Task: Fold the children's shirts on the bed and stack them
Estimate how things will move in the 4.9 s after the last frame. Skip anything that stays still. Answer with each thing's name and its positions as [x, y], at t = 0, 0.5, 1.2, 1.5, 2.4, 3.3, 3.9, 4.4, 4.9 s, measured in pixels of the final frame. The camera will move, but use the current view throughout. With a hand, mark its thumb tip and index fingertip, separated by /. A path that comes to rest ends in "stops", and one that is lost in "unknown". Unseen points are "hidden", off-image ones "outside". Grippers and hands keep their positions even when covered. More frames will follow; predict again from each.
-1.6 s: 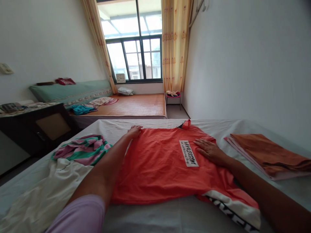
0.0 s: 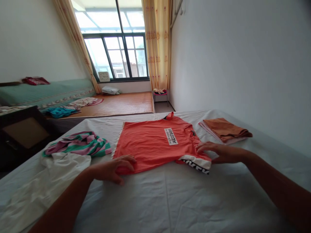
red printed T-shirt: [158, 144] [157, 144] [157, 138] [158, 138] [159, 135] [155, 142] [157, 142] stops
left hand: [124, 184]/[134, 171] [122, 169]/[123, 171] [120, 156]/[121, 146] [118, 156]/[121, 144] [124, 138]/[119, 132] [142, 148]/[146, 143] [154, 151]/[156, 148] [173, 134]/[167, 127] [172, 131]/[172, 131]
right hand: [211, 163]/[199, 154] [204, 157]/[201, 158] [194, 137]/[190, 133] [193, 135]/[193, 137] unknown

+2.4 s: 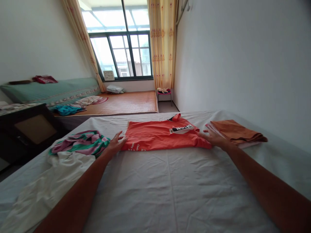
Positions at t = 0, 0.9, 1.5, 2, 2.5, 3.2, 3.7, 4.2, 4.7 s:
red printed T-shirt: [164, 136] [161, 144] [162, 143] [161, 142] [163, 141] [162, 142] [162, 142] [161, 143] [160, 144]
left hand: [129, 138]/[123, 132] [147, 150]/[151, 145] [159, 154]/[162, 150] [180, 135]/[172, 128] [179, 132]/[178, 133] [175, 135]/[178, 128] [176, 142]/[182, 144] [189, 153]/[186, 140] [153, 133]/[151, 129]

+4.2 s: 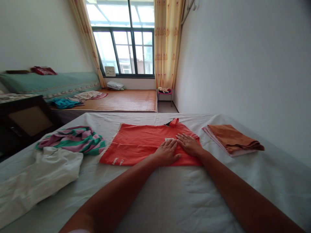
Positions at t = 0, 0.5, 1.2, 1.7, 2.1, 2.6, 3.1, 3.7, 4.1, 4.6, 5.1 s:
red printed T-shirt: [154, 144] [153, 145] [156, 146] [157, 147] [154, 148] [153, 145] [153, 150] [156, 151] [155, 151] [154, 149] [152, 149]
left hand: [182, 157]/[179, 144] [147, 134]/[145, 129] [129, 132]/[127, 128] [125, 124]/[128, 123] [124, 124]/[125, 124] [121, 124]/[124, 124] [114, 141]/[118, 142] [120, 140]/[124, 138] [126, 142]/[130, 138] [179, 159]/[180, 142] [169, 149]/[174, 147]
right hand: [178, 144]/[175, 139] [178, 142]/[176, 137] [181, 139]/[183, 133] [183, 122]/[179, 118] [176, 117]/[175, 117] [176, 118]/[176, 118] [185, 149]/[181, 148] [187, 136]/[187, 135] [194, 141]/[188, 139] [191, 145]/[187, 146] [192, 154]/[189, 151]

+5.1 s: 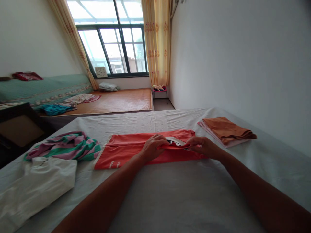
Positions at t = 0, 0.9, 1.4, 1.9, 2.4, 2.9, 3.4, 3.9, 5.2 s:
red printed T-shirt: [148, 149] [147, 149] [147, 149] [152, 149] [153, 149] [153, 149] [154, 150] [157, 149] [166, 148]
left hand: [165, 147]/[171, 145] [167, 141]/[171, 135] [173, 151]/[174, 142] [143, 138]/[141, 134] [123, 138]/[119, 134] [115, 139]/[111, 136] [114, 141]/[110, 145] [126, 134]/[124, 127] [137, 140]/[136, 136]
right hand: [188, 149]/[185, 147] [188, 138]/[185, 135] [180, 145]/[178, 137] [177, 149]/[174, 139] [177, 149]/[175, 139] [174, 155]/[167, 145] [174, 154]/[168, 145] [185, 142]/[180, 140] [193, 139]/[188, 136]

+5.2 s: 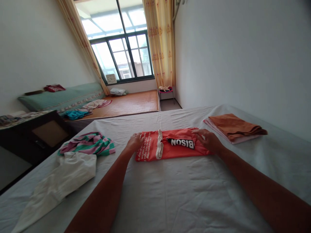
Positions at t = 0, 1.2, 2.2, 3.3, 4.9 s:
red printed T-shirt: [171, 144] [220, 133] [179, 135] [176, 140] [229, 126]
right hand: [196, 136]/[192, 133] [200, 127]/[193, 132] [186, 143]/[185, 134] [195, 137]/[196, 139] [221, 129]/[222, 121]

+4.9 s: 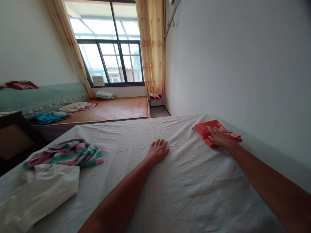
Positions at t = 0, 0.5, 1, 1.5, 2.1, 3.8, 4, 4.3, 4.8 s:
white T-shirt: [43, 191] [43, 191] [38, 199] [47, 200] [150, 155] [158, 145] [151, 136] [144, 146] [144, 145]
pink and green striped shirt: [66, 155] [66, 155] [66, 155] [66, 155] [102, 153] [48, 172] stops
left hand: [169, 149]/[168, 142] [143, 165]/[148, 159] [55, 196]/[59, 193] [86, 175]/[84, 176] [154, 130]/[158, 131] [100, 154]/[104, 153] [97, 127]/[100, 125] [111, 130]/[110, 126] [138, 163]/[142, 161]
right hand: [208, 136]/[208, 129] [161, 155]/[158, 149] [162, 155]/[159, 149] [164, 157]/[159, 152] [164, 151]/[160, 147] unknown

